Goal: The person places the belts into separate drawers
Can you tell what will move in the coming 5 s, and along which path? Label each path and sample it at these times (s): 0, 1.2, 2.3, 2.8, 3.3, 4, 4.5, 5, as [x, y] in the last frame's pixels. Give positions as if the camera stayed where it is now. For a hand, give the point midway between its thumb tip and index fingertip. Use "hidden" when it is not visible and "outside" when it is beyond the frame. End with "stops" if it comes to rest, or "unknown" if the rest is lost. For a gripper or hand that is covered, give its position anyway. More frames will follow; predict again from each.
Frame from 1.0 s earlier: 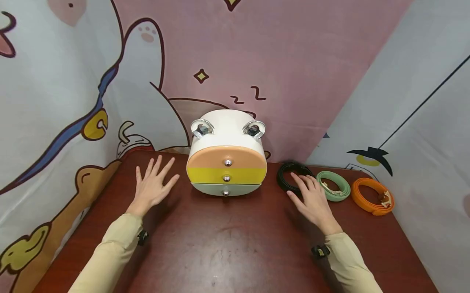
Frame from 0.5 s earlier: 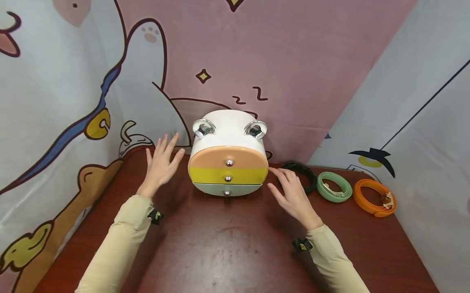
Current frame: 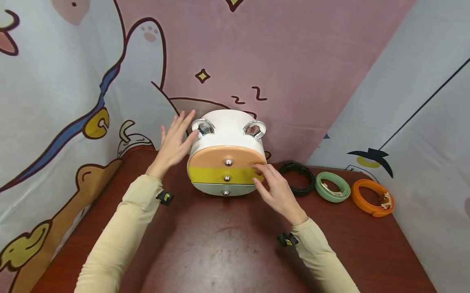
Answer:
peach drawer: [228, 159] [227, 158] [228, 161] [228, 164] [229, 168] [229, 174] [230, 176] [229, 180]
left hand: [201, 120] [219, 130] stops
right hand: [257, 173] [231, 164] [234, 168] [234, 174] [235, 182] [235, 193] [237, 199] [235, 206]

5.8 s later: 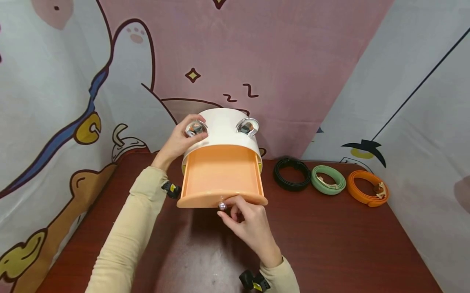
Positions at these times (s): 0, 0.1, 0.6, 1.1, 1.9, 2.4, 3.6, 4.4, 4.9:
coiled black belt: [292, 173] [292, 173] [292, 173] [292, 173] [292, 173] [292, 173] [291, 174] [283, 175] [277, 179]
right hand: [227, 210] [227, 210] [242, 200] [260, 185] [280, 180] [288, 180] [310, 175] [303, 174] [295, 173]

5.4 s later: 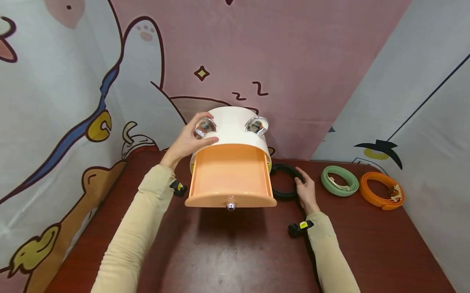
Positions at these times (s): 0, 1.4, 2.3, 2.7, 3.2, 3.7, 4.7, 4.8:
coiled black belt: [284, 181] [296, 179] [302, 169] [302, 167] [295, 165] [274, 164] [239, 168] [236, 168]
right hand: [302, 172] [320, 168] [325, 156] [324, 151] [318, 147] [298, 142] [259, 150] [256, 150]

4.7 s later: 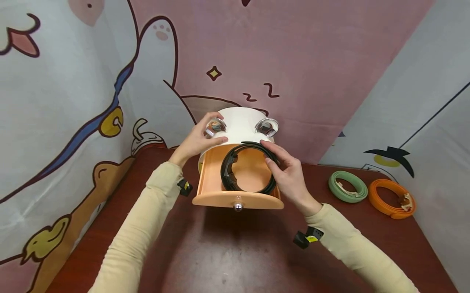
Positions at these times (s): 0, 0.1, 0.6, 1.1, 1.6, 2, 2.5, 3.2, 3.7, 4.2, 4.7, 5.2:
coiled black belt: [249, 168] [246, 168] [238, 170] [236, 170] [240, 172] stops
right hand: [269, 151] [266, 151] [254, 150] [250, 151] [258, 150] [263, 156] [262, 176] [249, 211] [247, 212] [244, 212] [243, 204] [242, 196]

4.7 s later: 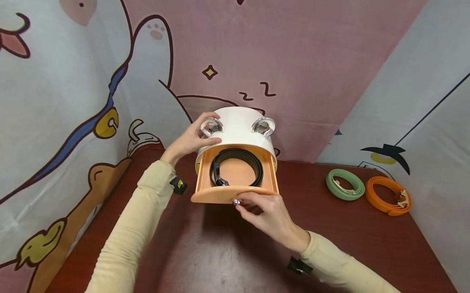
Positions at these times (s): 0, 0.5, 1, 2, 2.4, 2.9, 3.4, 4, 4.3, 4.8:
peach drawer: [236, 177] [236, 174] [236, 170] [236, 161] [236, 157] stops
right hand: [241, 204] [240, 196] [241, 185] [242, 169] [243, 164] [243, 161] [243, 162] [247, 174] [244, 178] [239, 179]

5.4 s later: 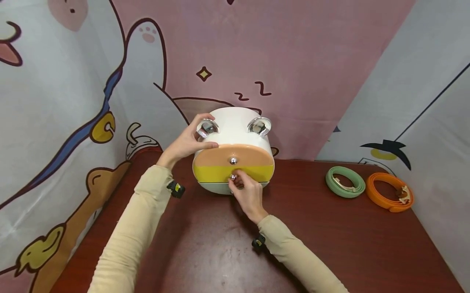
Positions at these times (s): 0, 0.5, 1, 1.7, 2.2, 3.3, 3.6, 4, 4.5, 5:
yellow drawer: [234, 174] [233, 177] [233, 179] [233, 182] [233, 186] [233, 188] [233, 190] [233, 191] [232, 194] [232, 195]
right hand: [235, 177] [236, 181] [235, 185] [236, 193] [236, 201] [236, 204] [237, 208] [236, 213] [236, 218] [237, 221]

